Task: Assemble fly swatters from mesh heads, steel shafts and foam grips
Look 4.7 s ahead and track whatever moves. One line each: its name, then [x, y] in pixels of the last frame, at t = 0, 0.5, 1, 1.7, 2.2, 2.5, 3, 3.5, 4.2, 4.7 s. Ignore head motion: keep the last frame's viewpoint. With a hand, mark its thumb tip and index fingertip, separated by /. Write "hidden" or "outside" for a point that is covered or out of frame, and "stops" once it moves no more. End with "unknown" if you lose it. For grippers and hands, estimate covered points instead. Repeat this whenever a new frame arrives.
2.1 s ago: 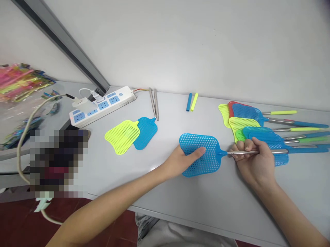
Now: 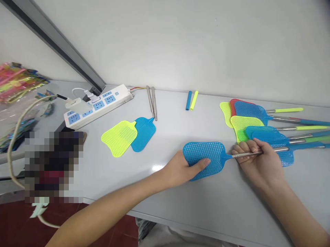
blue fly swatter with steel shaft and blue grip: [226, 157] [219, 157] [221, 157] [208, 144] [199, 143] [203, 145] [210, 153] [211, 156] [207, 150] [196, 157]
left hand: [210, 160]/[212, 160] [203, 151]/[206, 148] [203, 151]/[206, 148] [190, 137]/[192, 136] [184, 131]/[174, 116] [184, 130]/[186, 132] [192, 139]/[193, 142] [194, 141]/[195, 146] [188, 132]/[186, 133] [206, 162]/[195, 162]
right hand: [253, 138]/[260, 153] [258, 140]/[254, 158] [256, 141]/[252, 160] [253, 138]/[245, 146] [254, 138]/[248, 146] [252, 138]/[254, 150] [264, 144]/[263, 161] [265, 145]/[263, 162] [254, 142]/[255, 157] [239, 145]/[238, 162]

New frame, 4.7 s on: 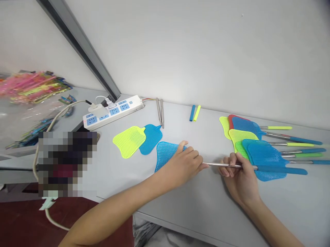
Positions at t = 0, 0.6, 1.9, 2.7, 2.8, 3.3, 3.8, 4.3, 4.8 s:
blue fly swatter with steel shaft and blue grip: [199, 163] [204, 173] [203, 174] [203, 171] [202, 169] [198, 166] [197, 164] [198, 165] [204, 174]
left hand: [207, 166]/[198, 167] [204, 173]/[199, 181] [195, 178]/[201, 182] [202, 172]/[199, 178] [204, 171]/[199, 176] [206, 169]/[197, 172] [204, 166]/[196, 169] [203, 168]/[194, 171] [207, 176]/[200, 182]
right hand: [236, 153]/[236, 168] [231, 159]/[233, 176] [248, 160]/[251, 179] [236, 156]/[242, 170] [237, 155]/[242, 169] [239, 153]/[244, 164] [245, 151]/[251, 165] [248, 151]/[255, 163] [251, 155]/[259, 170]

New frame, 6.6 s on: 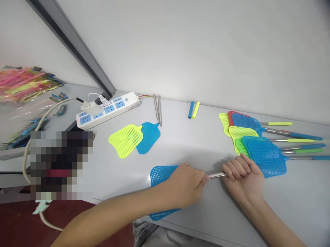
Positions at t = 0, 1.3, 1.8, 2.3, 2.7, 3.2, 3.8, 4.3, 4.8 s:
blue fly swatter with steel shaft and blue grip: [205, 178] [208, 180] [206, 181] [207, 182] [207, 185] [207, 188] [207, 180] [220, 161] [222, 166]
left hand: [207, 178]/[199, 189] [212, 182]/[203, 189] [209, 182]/[202, 192] [211, 182]/[200, 194] [211, 183]/[199, 196] [212, 185]/[199, 199] [209, 167]/[207, 175] [192, 145]/[180, 134] [199, 154]/[207, 157]
right hand: [241, 156]/[248, 173] [255, 153]/[262, 171] [250, 154]/[256, 172] [250, 156]/[255, 175] [244, 159]/[250, 177] [240, 160]/[245, 180] [255, 153]/[261, 172] [288, 159]/[288, 174] [298, 158]/[290, 174]

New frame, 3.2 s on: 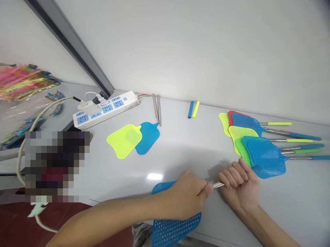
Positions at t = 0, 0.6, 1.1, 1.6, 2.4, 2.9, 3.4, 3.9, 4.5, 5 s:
blue fly swatter with steel shaft and blue grip: [208, 189] [207, 181] [220, 162] [222, 167] [215, 170] [217, 171] stops
left hand: [213, 186]/[200, 200] [210, 168]/[208, 176] [193, 146]/[179, 134] [200, 155]/[208, 158] [202, 158]/[201, 158] [203, 159]/[204, 160] stops
right hand: [240, 161]/[246, 181] [256, 154]/[262, 173] [289, 160]/[289, 175] [300, 159]/[291, 175] [278, 160]/[277, 178] [286, 164]/[283, 182] [271, 158]/[272, 176] [269, 157]/[271, 175] [260, 155]/[267, 172] [253, 155]/[262, 170]

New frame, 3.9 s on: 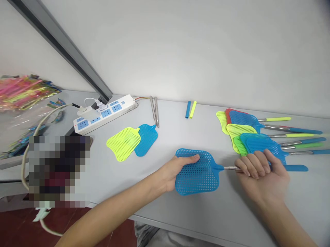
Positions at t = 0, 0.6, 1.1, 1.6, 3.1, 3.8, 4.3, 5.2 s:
right hand: [265, 153]/[269, 172] [258, 152]/[265, 169] [251, 152]/[260, 167] unknown

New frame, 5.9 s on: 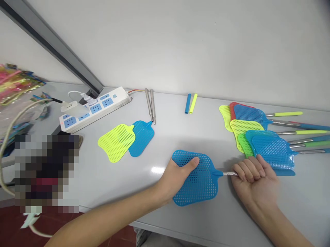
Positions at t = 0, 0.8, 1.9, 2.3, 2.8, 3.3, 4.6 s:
blue fly swatter with steel shaft and blue grip: [217, 174] [218, 171] [220, 171] [221, 171] [217, 165] [212, 161] [233, 153]
left hand: [199, 158]/[201, 160] [199, 156]/[202, 159] [204, 163]/[207, 164] [207, 168]/[208, 172] [197, 151]/[199, 153] [192, 145]/[191, 150] [195, 147]/[195, 160]
right hand: [256, 157]/[262, 176] [254, 154]/[264, 170] [255, 153]/[263, 166] [256, 154]/[264, 168] [261, 150]/[263, 167] [231, 154]/[231, 164] [249, 148]/[239, 147]

